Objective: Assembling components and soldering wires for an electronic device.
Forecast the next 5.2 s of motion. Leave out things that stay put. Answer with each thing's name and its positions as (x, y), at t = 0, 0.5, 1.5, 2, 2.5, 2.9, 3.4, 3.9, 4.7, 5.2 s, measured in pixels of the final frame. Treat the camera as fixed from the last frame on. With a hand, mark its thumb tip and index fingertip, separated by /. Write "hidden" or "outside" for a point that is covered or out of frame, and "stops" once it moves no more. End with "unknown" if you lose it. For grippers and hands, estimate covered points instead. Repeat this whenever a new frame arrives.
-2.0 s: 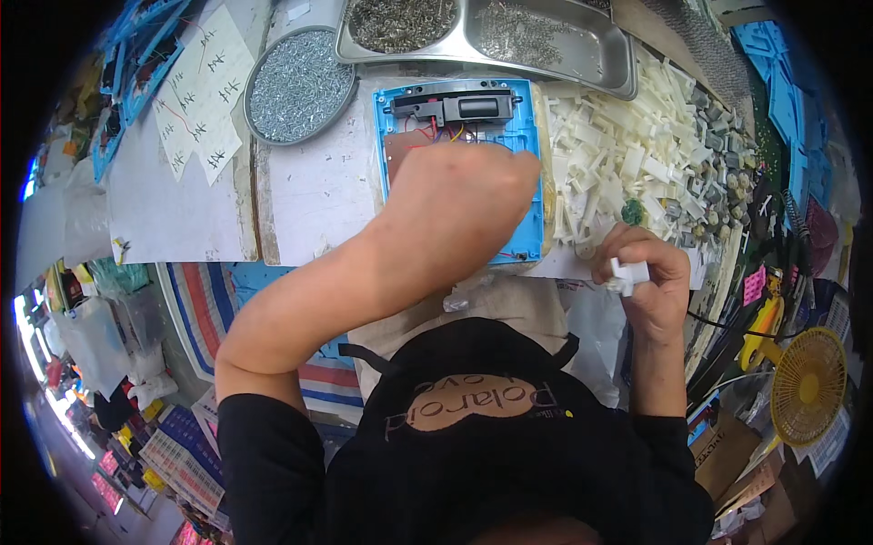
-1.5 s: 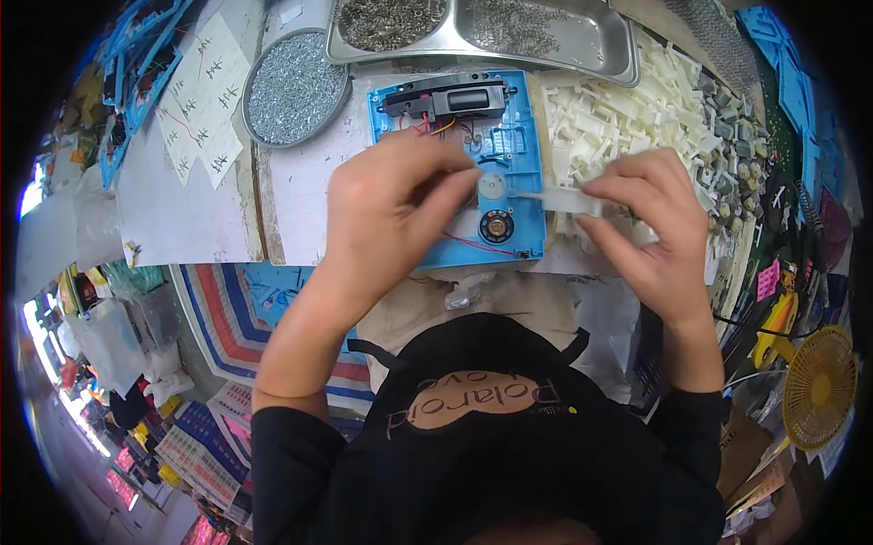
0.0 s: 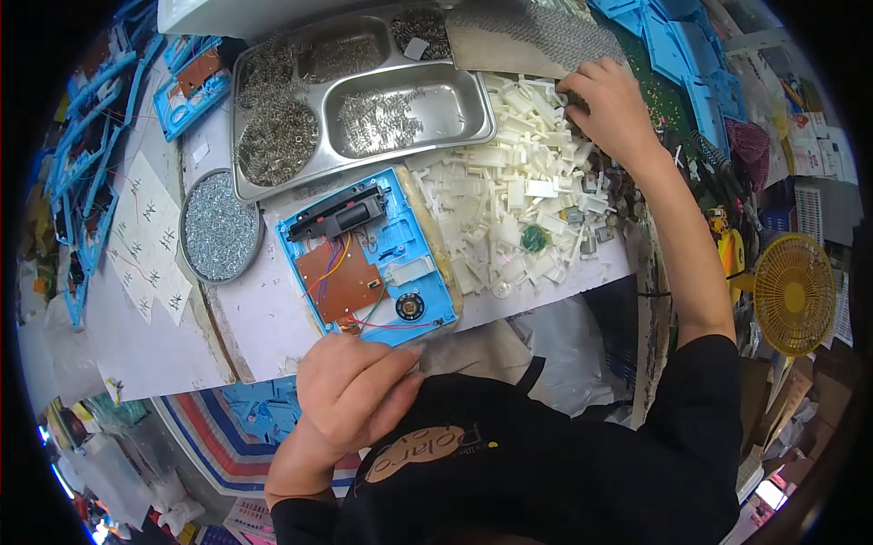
small silver motor: hidden hidden (613, 205) (539, 233) (528, 261) (485, 273) (519, 276) (557, 262) (448, 312) (455, 315)
left hand: (414, 372)/(411, 352) (526, 231)/(526, 200) (500, 22)/(487, 16) (512, 273)/(530, 260) (455, 333)/(441, 300) (438, 328)/(423, 301) (403, 101)/(399, 100) (415, 93)/(415, 88) (428, 340)/(413, 321) (428, 335)/(412, 316)
right hand: (575, 104)/(565, 80) (535, 216)/(528, 181) (609, 229)/(612, 178) (550, 241)/(536, 217) (533, 286)/(516, 238) (488, 296)/(465, 250) (525, 301)/(506, 246) (561, 284)/(545, 232) (462, 326)/(431, 288) (461, 336)/(444, 290)

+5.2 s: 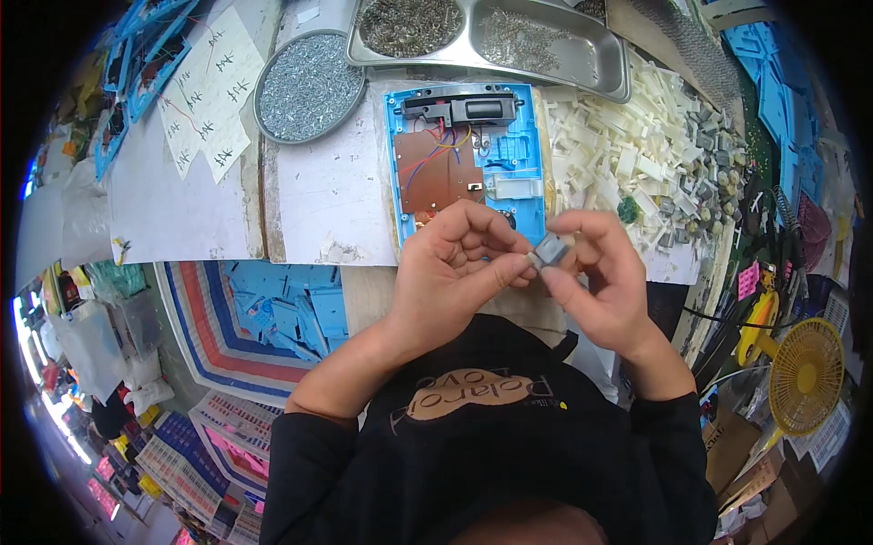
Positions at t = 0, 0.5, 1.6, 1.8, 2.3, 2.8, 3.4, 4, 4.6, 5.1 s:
small silver motor: (550, 251) (550, 253) (560, 253) (557, 251) (546, 259) (541, 262) (558, 244) (524, 151) (519, 147) (517, 148)
left hand: (518, 260)/(508, 235) (518, 262)/(506, 236) (519, 254)/(520, 252) (519, 253)/(522, 248) (517, 259)/(513, 241) (513, 269)/(512, 251) (511, 263)/(518, 236) (469, 268)/(481, 252) (434, 175)/(427, 157) (436, 183)/(431, 171)
right hand: (547, 274)/(548, 221) (547, 275)/(550, 222) (551, 272)/(570, 199) (549, 270)/(554, 215) (553, 275)/(553, 254) (553, 280)/(547, 261) (564, 258)/(561, 239) (542, 169)/(540, 139) (536, 165)/(533, 138) (474, 150)/(454, 136)

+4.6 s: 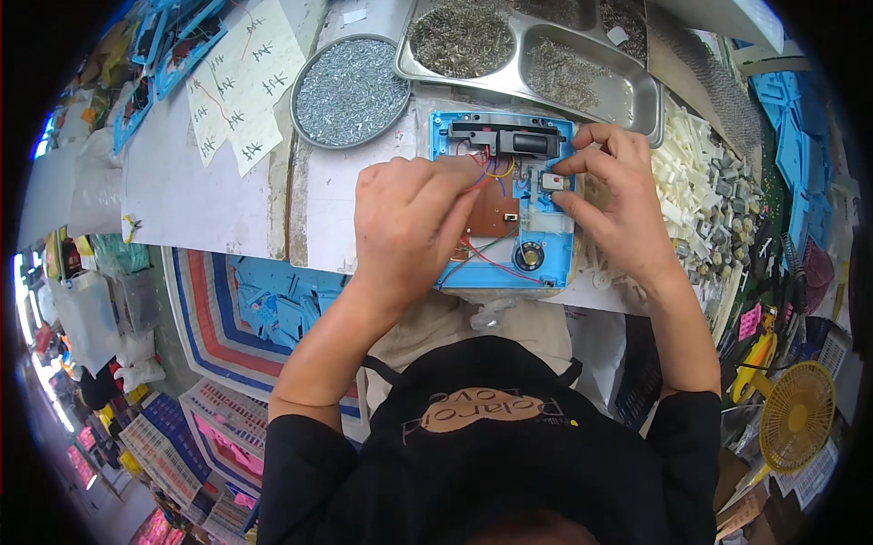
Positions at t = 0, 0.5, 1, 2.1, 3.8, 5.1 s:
left hand: (469, 200)/(467, 183) (471, 209)/(469, 197) (530, 198)/(552, 165) (538, 194)/(536, 187) (534, 186)/(537, 175) (535, 187)/(536, 176)
right hand: (567, 201)/(568, 175) (513, 182)/(496, 166) (552, 187)/(563, 179) (790, 306)/(782, 297) (620, 254)/(643, 238) (636, 258)/(661, 240)

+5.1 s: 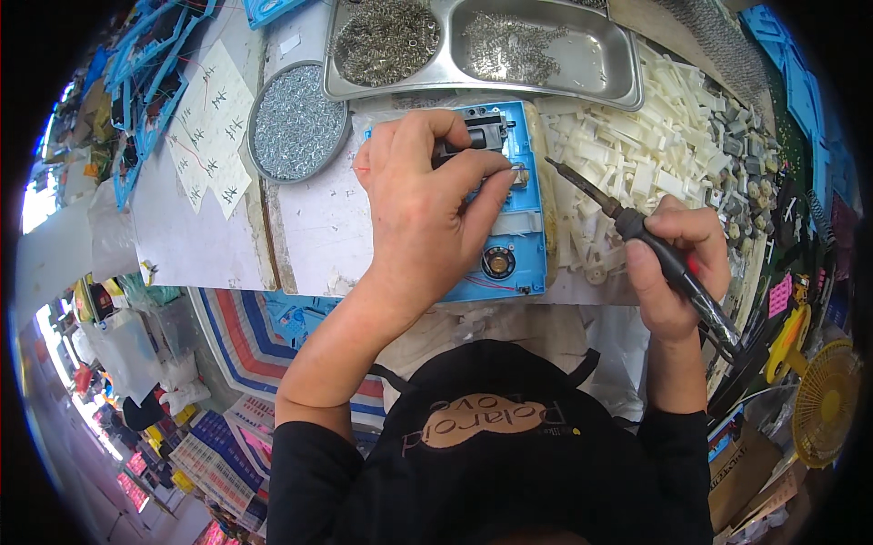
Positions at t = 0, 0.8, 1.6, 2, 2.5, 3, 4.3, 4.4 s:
black soldering iron: (655, 251) (637, 272) (645, 272) (652, 270) (659, 267) (654, 253) (528, 156) (526, 162)
left hand: (495, 183)/(492, 171) (505, 193)/(500, 186) (506, 191)/(500, 185) (507, 191)/(501, 183) (485, 199)/(484, 160) (422, 192)/(424, 179) (458, 175)/(454, 166) (458, 175)/(451, 170)
right hand: (623, 250)/(651, 225) (600, 265)/(627, 243) (612, 268)/(642, 244) (620, 263)/(648, 243) (628, 264)/(655, 241) (628, 258)/(661, 232) (486, 164)/(484, 100) (490, 165)/(490, 105)

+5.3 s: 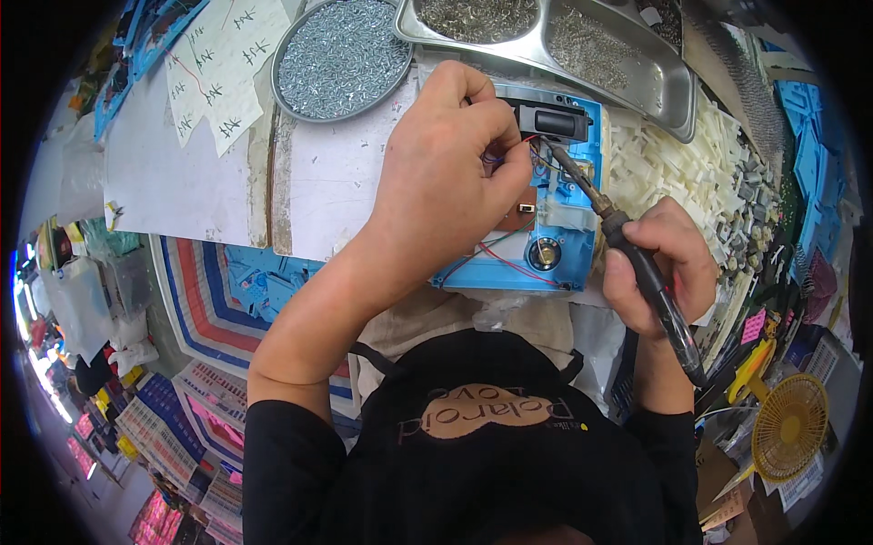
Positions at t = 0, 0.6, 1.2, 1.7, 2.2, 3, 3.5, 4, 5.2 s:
black soldering iron: (636, 255) (641, 258) (629, 247) (632, 244) (647, 261) (667, 266) (689, 278) (689, 242) (650, 294)
left hand: (513, 151)/(501, 144) (516, 148)/(502, 144) (517, 148)/(503, 144) (517, 147)/(504, 142) (518, 148)/(505, 142) (519, 154)/(511, 140) (526, 244)/(567, 224) (546, 222)/(554, 208) (520, 237)/(536, 227)
right hand: (604, 251)/(632, 224) (609, 252)/(632, 228) (604, 236)/(618, 210) (607, 234)/(621, 208) (618, 252)/(640, 225) (644, 265)/(672, 241) (672, 277)/(699, 255) (654, 258)/(690, 217) (636, 301)/(639, 273)

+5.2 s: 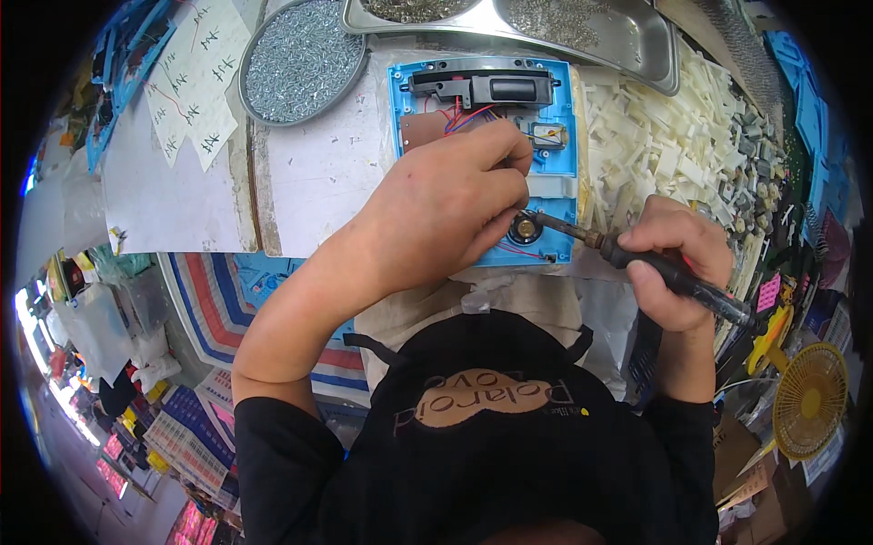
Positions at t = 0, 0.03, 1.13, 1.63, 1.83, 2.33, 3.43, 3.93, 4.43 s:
black soldering iron: (645, 262) (645, 262) (669, 271) (650, 269) (650, 268) (810, 309) hidden hidden hidden
right hand: (630, 270)/(630, 239) (629, 270)/(629, 239) (656, 279)/(662, 247) (635, 273)/(638, 245) (635, 273)/(638, 245) (820, 335)/(822, 322) (631, 199)/(632, 177) (560, 142)/(584, 143) (560, 134)/(586, 135)

